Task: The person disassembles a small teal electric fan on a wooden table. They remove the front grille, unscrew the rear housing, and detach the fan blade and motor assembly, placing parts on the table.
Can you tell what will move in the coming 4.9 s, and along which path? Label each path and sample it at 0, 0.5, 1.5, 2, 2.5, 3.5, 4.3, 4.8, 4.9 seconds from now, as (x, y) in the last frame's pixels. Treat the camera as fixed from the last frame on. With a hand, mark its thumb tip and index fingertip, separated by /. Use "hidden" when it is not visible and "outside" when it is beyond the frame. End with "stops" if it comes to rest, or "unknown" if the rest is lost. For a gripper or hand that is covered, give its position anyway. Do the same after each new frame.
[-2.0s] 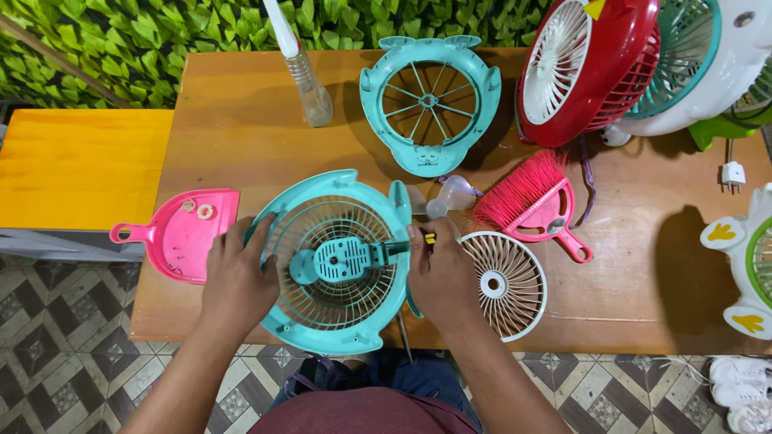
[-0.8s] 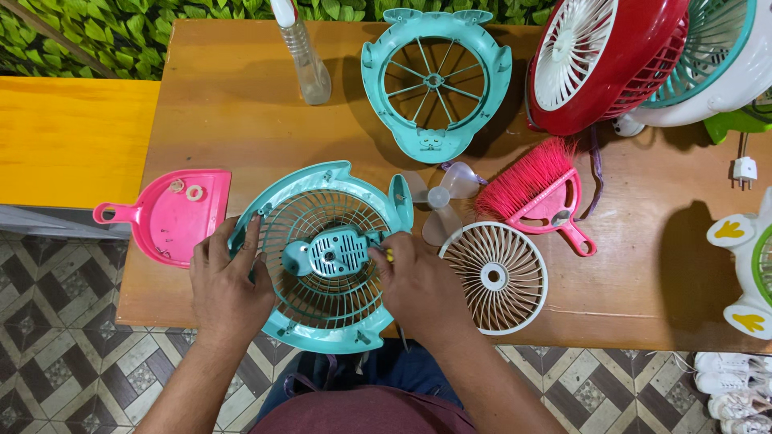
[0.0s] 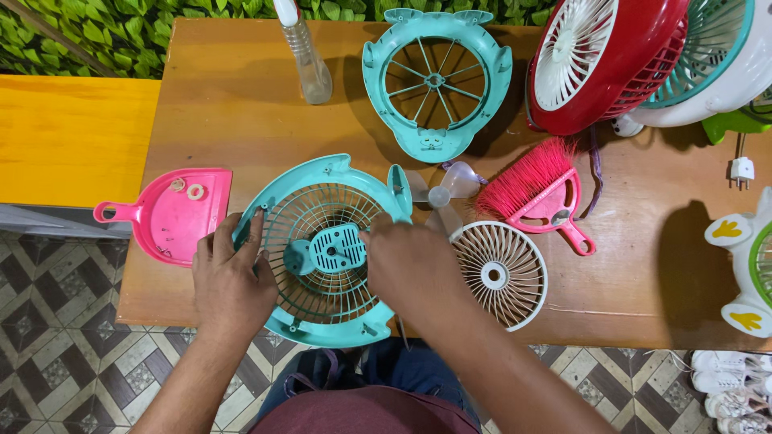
left hand: (260, 260)/(260, 217) (261, 258)/(260, 213) (337, 242)/(345, 211) (363, 237)/(361, 228) (362, 238)/(363, 234) (366, 243)/(364, 229) (358, 232)/(355, 227) (365, 235)/(366, 224) (363, 233)/(367, 229)
right hand: (364, 240)/(387, 244) (387, 241)/(378, 227) (383, 247)/(378, 234) (382, 242)/(376, 214) (379, 234)/(383, 230) (371, 247)/(371, 232) (368, 235)/(368, 223) (365, 238)/(366, 202) (355, 229)/(373, 195)

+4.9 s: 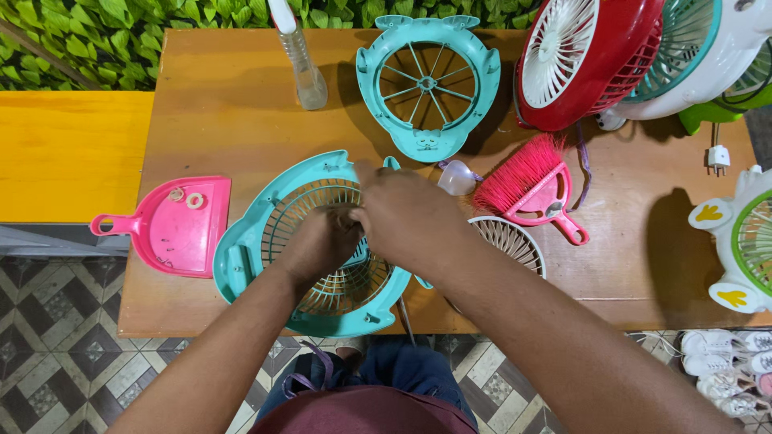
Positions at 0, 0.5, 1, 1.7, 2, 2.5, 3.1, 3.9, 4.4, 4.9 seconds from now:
yellow and black screwdriver: hidden (378, 201) (382, 200) (379, 200) (377, 199) hidden hidden (379, 198) (416, 210) (401, 220)
left hand: (366, 226)/(370, 222) (370, 224)/(375, 205) (372, 220)/(373, 215) (372, 219)/(372, 215) (372, 223)/(377, 212) (375, 224)/(376, 217) (374, 224)/(377, 223) (372, 225)/(371, 206) (327, 269)/(345, 216) (330, 268)/(348, 216)
right hand: (360, 220)/(376, 187) (368, 213)/(382, 203) (370, 203)/(391, 194) (367, 207)/(374, 183) (374, 203)/(362, 174) (384, 216)/(371, 199) (376, 213)/(399, 214) (375, 206)/(382, 198) (406, 217)/(417, 211) (391, 228)/(405, 222)

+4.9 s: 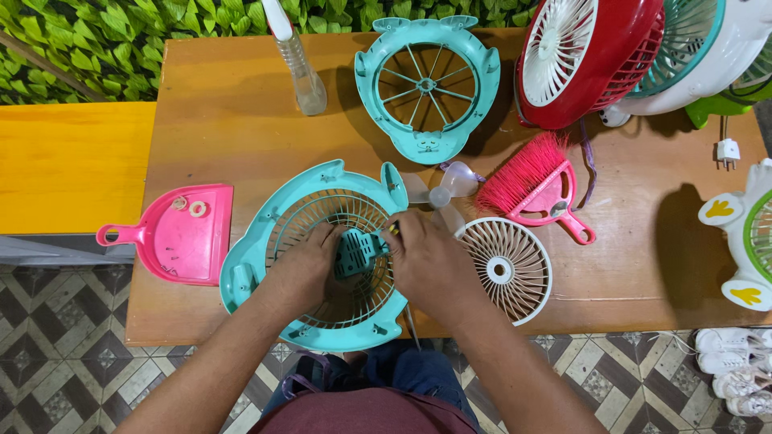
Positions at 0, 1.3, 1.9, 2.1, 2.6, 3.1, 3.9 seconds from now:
yellow and black screwdriver: (393, 229) (406, 249) (426, 296) (418, 299) (401, 288) hidden hidden
left hand: (327, 277)/(343, 225) (357, 276)/(340, 225) (361, 275)/(337, 226) stops
right hand: (383, 237)/(397, 231) (397, 264)/(410, 257) (418, 300)/(429, 279) (408, 302)/(419, 278) (393, 293)/(403, 269) (372, 286)/(387, 266) (394, 248)/(394, 241)

